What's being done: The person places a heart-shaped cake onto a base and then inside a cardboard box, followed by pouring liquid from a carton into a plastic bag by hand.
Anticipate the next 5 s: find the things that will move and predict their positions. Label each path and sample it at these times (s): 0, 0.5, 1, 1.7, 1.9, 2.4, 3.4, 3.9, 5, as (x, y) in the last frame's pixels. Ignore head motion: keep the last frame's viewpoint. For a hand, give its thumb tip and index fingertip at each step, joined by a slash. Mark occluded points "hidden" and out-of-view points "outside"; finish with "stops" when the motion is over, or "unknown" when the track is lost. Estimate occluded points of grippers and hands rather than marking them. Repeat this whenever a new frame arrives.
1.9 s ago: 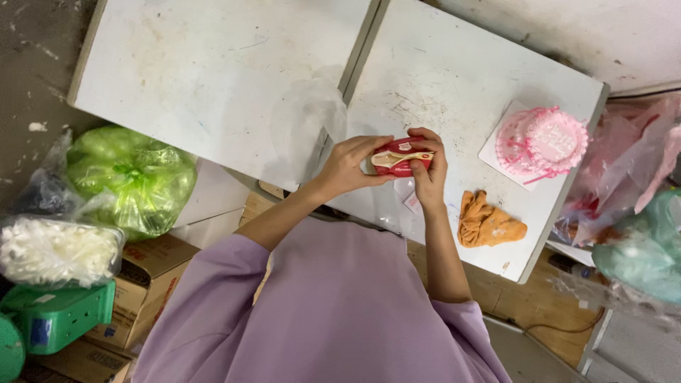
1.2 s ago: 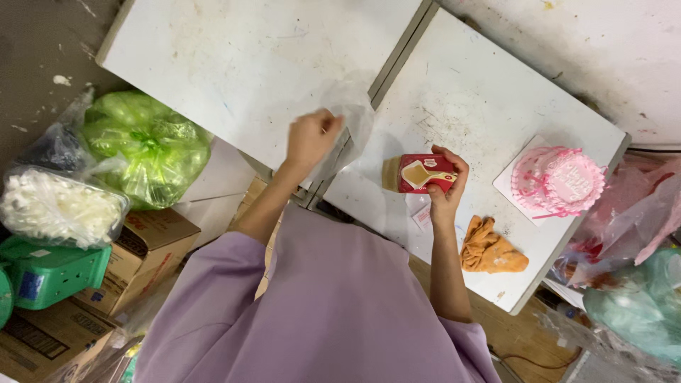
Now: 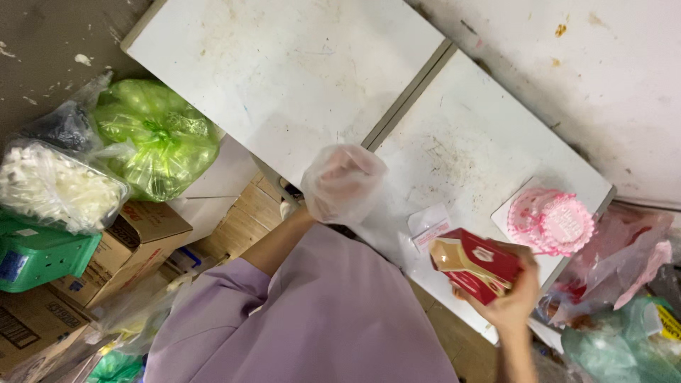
red and yellow cream carton: (476, 266) (429, 253) (437, 254) (435, 257) (436, 255) (435, 254) (455, 124) (415, 133) (415, 133)
clear plastic bag: (344, 184) (351, 230) (352, 224) (355, 222) (356, 221) (355, 223) (295, 92) (281, 193) outside
left hand: (363, 187)/(367, 164) (374, 239)/(386, 217) (373, 241)/(386, 217) (380, 238)/(390, 211) (378, 239)/(389, 212) (380, 243)/(389, 213) (319, 100)/(326, 57) (294, 218)/(316, 182) outside
right hand: (451, 284)/(507, 247) (441, 280)/(476, 235) (450, 283)/(488, 237) (459, 287)/(487, 237) (461, 287)/(487, 235) (456, 286)/(488, 236) (452, 124)/(491, 119) (433, 141)/(486, 133) outside

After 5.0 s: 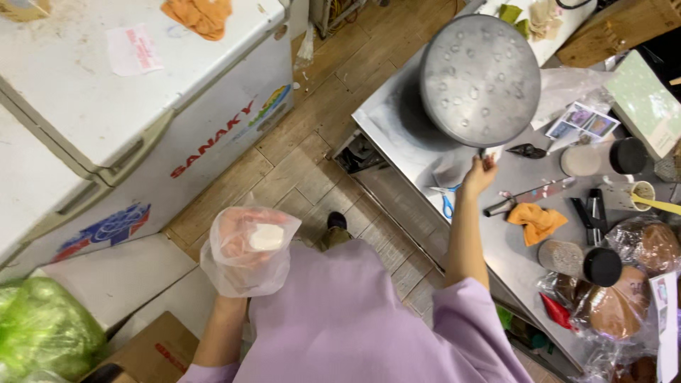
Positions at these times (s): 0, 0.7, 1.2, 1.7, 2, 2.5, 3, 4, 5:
clear plastic bag: (250, 248) (341, 276) (360, 223) (231, 218) (167, 222) (32, 181) (29, 119) outside outside
piping bag with metal nozzle: (548, 101) (616, 139) outside (138, 155) outside outside (6, 22) outside outside
left hand: (264, 245)/(260, 216) (364, 272)/(357, 245) (387, 237)/(380, 199) (262, 241)/(254, 184) (198, 237)/(181, 185) (56, 162)/(2, 140) (19, 83)/outside outside outside
right hand: (478, 150)/(484, 150) (539, 159)/(532, 153) (580, 134)/(523, 180) (287, 145)/(277, 186) (168, 159)/(192, 185) (140, 67)/(162, 84) (122, 62)/(124, 41) outside (55, 93)/(54, 84)

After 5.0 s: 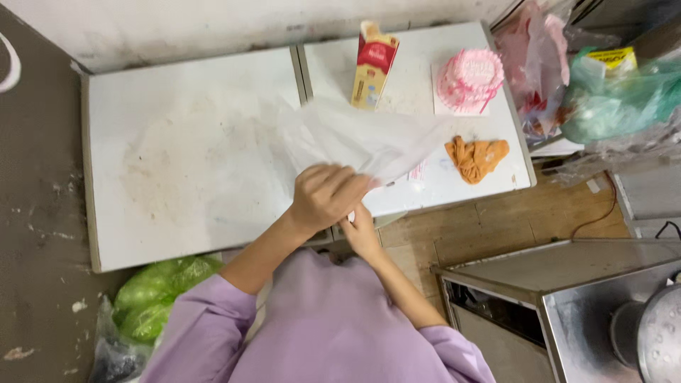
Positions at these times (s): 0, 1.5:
clear plastic bag: (356, 149) (409, 231)
left hand: (381, 183)/(364, 175) (386, 239)/(395, 218)
right hand: (338, 210)/(340, 203) (357, 211)/(329, 200)

